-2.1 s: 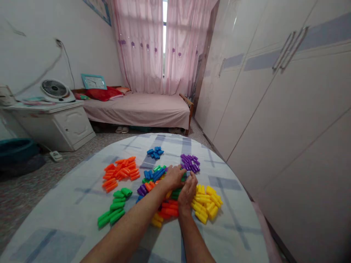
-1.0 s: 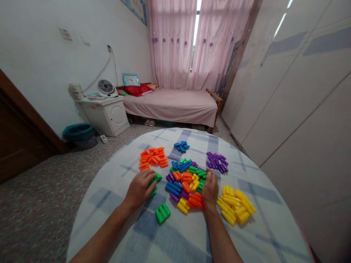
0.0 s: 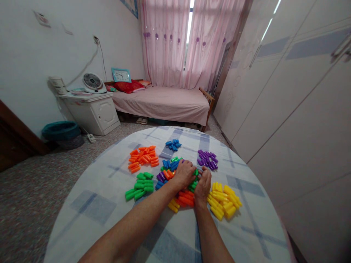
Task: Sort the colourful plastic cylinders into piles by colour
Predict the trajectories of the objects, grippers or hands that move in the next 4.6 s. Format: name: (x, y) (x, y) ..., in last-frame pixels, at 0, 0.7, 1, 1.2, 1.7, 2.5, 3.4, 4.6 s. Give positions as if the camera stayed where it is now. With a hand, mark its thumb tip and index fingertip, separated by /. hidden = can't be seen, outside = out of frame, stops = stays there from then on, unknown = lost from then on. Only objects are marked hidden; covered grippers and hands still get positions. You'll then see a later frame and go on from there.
green three-cylinder block: (152, 214) (152, 214) (152, 211) (146, 204) (141, 207) stops
green cylinder block: (196, 173) (141, 181) hidden hidden hidden (135, 181) stops
red-orange cylinder block: (186, 199) (186, 199) (186, 199) (186, 199) (186, 199) (186, 199) (186, 199) (145, 153)
left hand: (196, 176)/(195, 173) (141, 184)/(145, 176) (157, 219)/(160, 190) (152, 206)/(158, 188) (159, 198)/(159, 179) (169, 174)/(169, 174) (160, 166)/(162, 162) (145, 153)/(145, 150)
right hand: (207, 172)/(203, 167) (204, 171)/(200, 167) (203, 171)/(200, 167) (203, 170)/(200, 167) (202, 170)/(199, 167) (200, 170)/(198, 167) stops

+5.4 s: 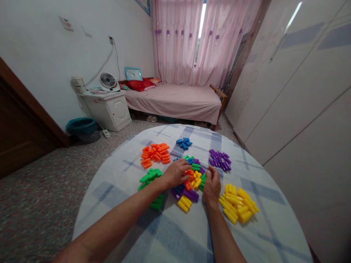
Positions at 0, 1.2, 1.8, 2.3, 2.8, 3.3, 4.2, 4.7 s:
orange cylinder block: (189, 174) (156, 157) hidden hidden hidden hidden hidden hidden
yellow cylinder block: (185, 204) (185, 204) (187, 207) (185, 200) (157, 156) (152, 159) hidden hidden
orange cylinder block: (188, 185) (188, 185) (188, 185) (188, 185) (188, 185) (188, 187) (158, 156) hidden
blue three-cylinder block: (178, 188) (178, 188) (178, 188) (178, 188) (178, 188) (170, 179) (163, 171) (166, 168)
left hand: (190, 176)/(192, 171) (158, 161)/(160, 159) (187, 212)/(190, 206) (188, 205)/(188, 199) (157, 158)/(157, 156) (189, 190)/(193, 183) (165, 157)/(164, 153) (155, 156)/(154, 149)

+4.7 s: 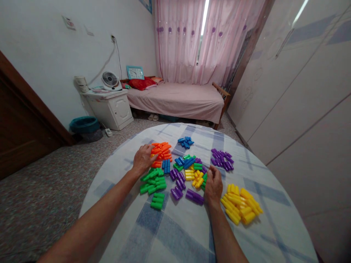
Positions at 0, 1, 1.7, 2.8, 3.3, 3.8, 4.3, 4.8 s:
yellow cylinder block: hidden (163, 162) (196, 208) hidden (189, 175) stops
blue three-cylinder block: (166, 167) (166, 167) (166, 167) (166, 167) (170, 170) (172, 161) (173, 152) (185, 140)
left hand: (157, 155)/(155, 148) (162, 162)/(164, 157) (195, 208)/(202, 204) (199, 199)/(202, 197) (173, 172)/(170, 166) (167, 172)/(171, 165) (172, 156)/(174, 150) (183, 142)/(185, 140)

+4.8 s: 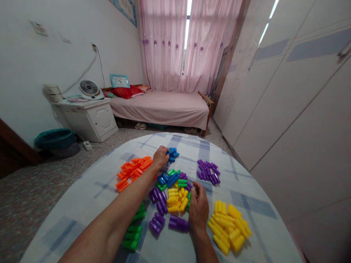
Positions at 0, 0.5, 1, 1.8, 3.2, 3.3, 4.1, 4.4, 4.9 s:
blue cylinder block: (163, 179) (163, 179) (163, 171) (168, 158) (168, 162) (168, 162) hidden hidden hidden
long purple cylinder block: (179, 224) (179, 224) (179, 224) (179, 224) (179, 224) (179, 224) (179, 224) (176, 223) (194, 214)
left hand: (167, 154)/(170, 152) (158, 179)/(167, 172) (163, 175)/(167, 170) (169, 162)/(170, 161) (166, 183)/(170, 176) (157, 221)/(164, 210) outside/(153, 259) outside/(151, 259) outside
right hand: (195, 188)/(194, 183) (194, 188)/(193, 183) (194, 188)/(193, 183) (194, 188)/(192, 183) (194, 188)/(192, 183) (194, 188)/(192, 182) (188, 206)/(187, 195) (182, 230)/(183, 214) (196, 217)/(196, 211)

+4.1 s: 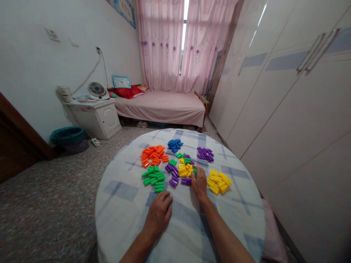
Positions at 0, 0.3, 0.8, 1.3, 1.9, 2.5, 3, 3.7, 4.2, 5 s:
long purple cylinder block: (186, 182) (186, 181) (198, 175) (207, 155) (204, 155) (204, 155) (204, 155) (204, 155) (204, 155) hidden
small purple cylinder block: (192, 163) (192, 163) (192, 163) (192, 163) (192, 163) (194, 163) (191, 165) (189, 166) (190, 168) (206, 159)
left hand: (169, 205)/(174, 199) (168, 205)/(173, 200) (201, 211)/(200, 210) (202, 199)/(204, 203) (199, 189)/(198, 193) stops
right hand: (194, 172)/(192, 167) (190, 186)/(190, 178) (199, 177)/(198, 175) (209, 155)/(209, 154) (195, 157)/(195, 156) (191, 162)/(192, 162) (192, 164)/(191, 164) (191, 165)/(190, 165) (189, 167)/(189, 165) (206, 156)/(206, 154)

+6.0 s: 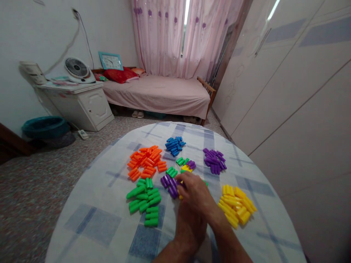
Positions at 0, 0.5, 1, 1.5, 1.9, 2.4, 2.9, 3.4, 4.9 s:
purple three-cylinder block: (183, 187) (192, 201) (192, 201) (192, 201) (192, 201) (192, 201) (194, 205) (185, 192) (193, 206)
bunch of purple cylinders: (170, 185) (172, 181) (177, 182) (178, 183) (178, 184) (181, 184) (179, 183) (181, 186) (184, 197)
right hand: (180, 188)/(175, 184) (195, 183)/(191, 173) (196, 183)/(193, 174) (201, 189)/(200, 179) (199, 189)/(197, 179) stops

